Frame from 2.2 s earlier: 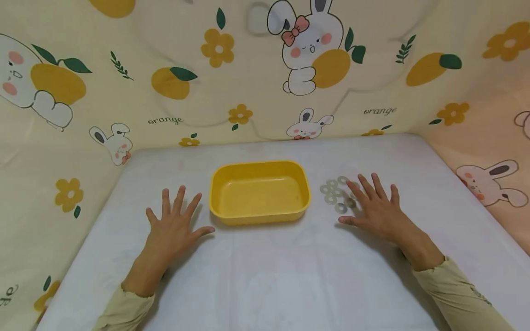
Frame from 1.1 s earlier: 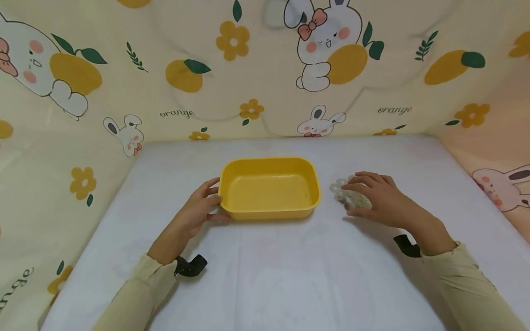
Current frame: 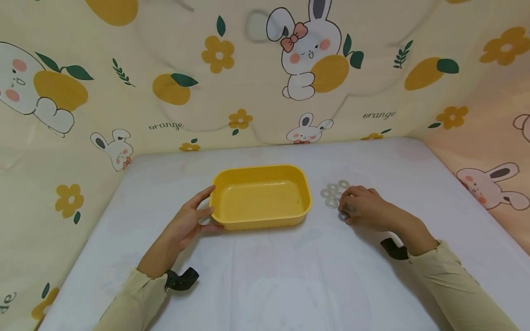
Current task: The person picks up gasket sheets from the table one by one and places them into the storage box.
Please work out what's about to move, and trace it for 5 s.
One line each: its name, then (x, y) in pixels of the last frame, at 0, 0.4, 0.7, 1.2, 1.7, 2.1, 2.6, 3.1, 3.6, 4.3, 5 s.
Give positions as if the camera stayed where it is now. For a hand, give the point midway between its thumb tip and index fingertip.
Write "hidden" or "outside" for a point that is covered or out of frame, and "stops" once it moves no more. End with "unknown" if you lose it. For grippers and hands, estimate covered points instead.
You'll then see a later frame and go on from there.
round metal washer gasket: (344, 215) (341, 214) (342, 213) (341, 214) (339, 208) (337, 201) (325, 191) (308, 187) (295, 185) (288, 182) (283, 179)
right hand: (348, 218) (345, 216) (343, 218) (345, 218) (345, 210) (342, 205) (328, 194) (312, 190) (300, 189) (292, 183) (287, 181)

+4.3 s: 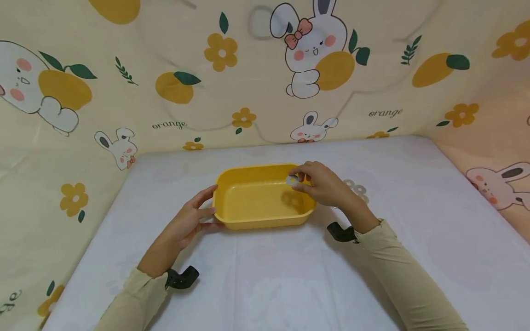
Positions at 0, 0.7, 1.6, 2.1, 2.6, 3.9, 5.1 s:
round metal washer gasket: (291, 181) (287, 179) (285, 194) stops
round metal washer gasket: (349, 184) (349, 184) (349, 184) (349, 184) (349, 184) (348, 181) (345, 172)
right hand: (296, 183) (291, 180) (331, 166) (349, 177) (353, 183) (350, 182) (348, 172)

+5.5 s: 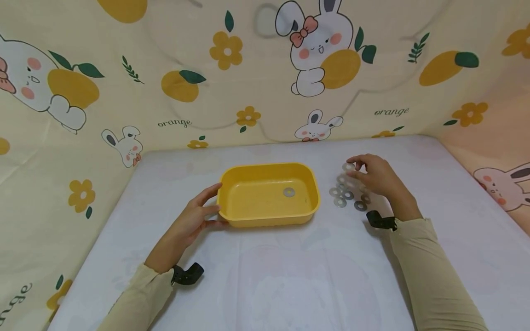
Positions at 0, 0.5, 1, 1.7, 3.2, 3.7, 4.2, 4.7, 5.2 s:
round metal washer gasket: (349, 167) (344, 164) (336, 163) (321, 168) (299, 189) stops
right hand: (352, 169) (347, 166) (338, 165) (324, 170) (313, 173) (339, 169) (354, 183) (361, 206) (362, 207)

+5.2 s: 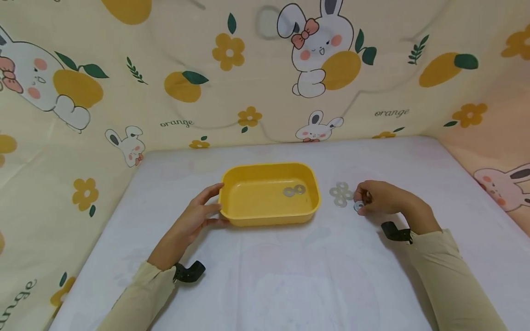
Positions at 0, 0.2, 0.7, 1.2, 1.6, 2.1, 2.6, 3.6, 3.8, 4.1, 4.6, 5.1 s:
round metal washer gasket: (359, 206) (357, 203) (359, 203) (359, 205) (355, 192) (353, 182) (344, 178) (317, 173) (311, 172) (303, 172) (296, 172) (292, 189)
right hand: (363, 207) (359, 205) (359, 206) (359, 207) (357, 196) (356, 186) (348, 181) (320, 177) (314, 175) (307, 176) (299, 175) (296, 176)

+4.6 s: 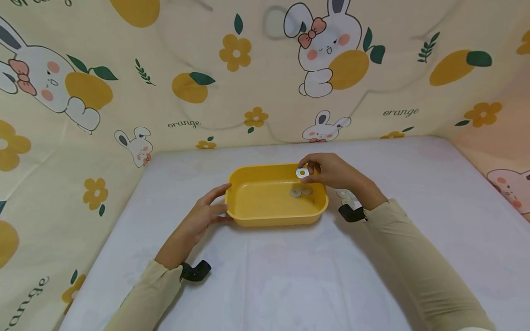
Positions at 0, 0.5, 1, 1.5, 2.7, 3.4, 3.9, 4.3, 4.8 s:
round metal washer gasket: (302, 173) (298, 190) stops
round metal washer gasket: hidden (374, 189) hidden hidden (378, 191) (377, 189) (374, 186) (373, 181) (373, 178)
right hand: (305, 176) (303, 177) (323, 181) (361, 186) (383, 192) (380, 190) (379, 188) (376, 183) (376, 180)

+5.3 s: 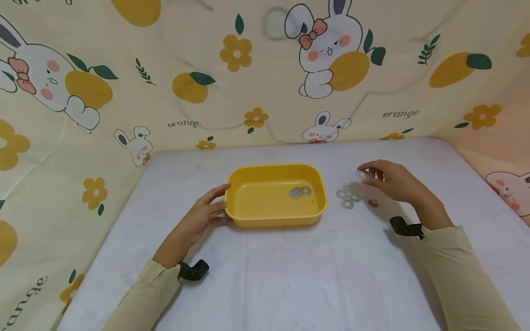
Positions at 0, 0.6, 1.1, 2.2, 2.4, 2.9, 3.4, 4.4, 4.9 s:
round metal washer gasket: (363, 174) (343, 170) (331, 167) (305, 169) (299, 168) (283, 171) (285, 187) stops
right hand: (364, 177) (346, 172) (334, 170) (309, 171) (303, 169) (286, 173) (289, 174) (328, 173) (355, 181)

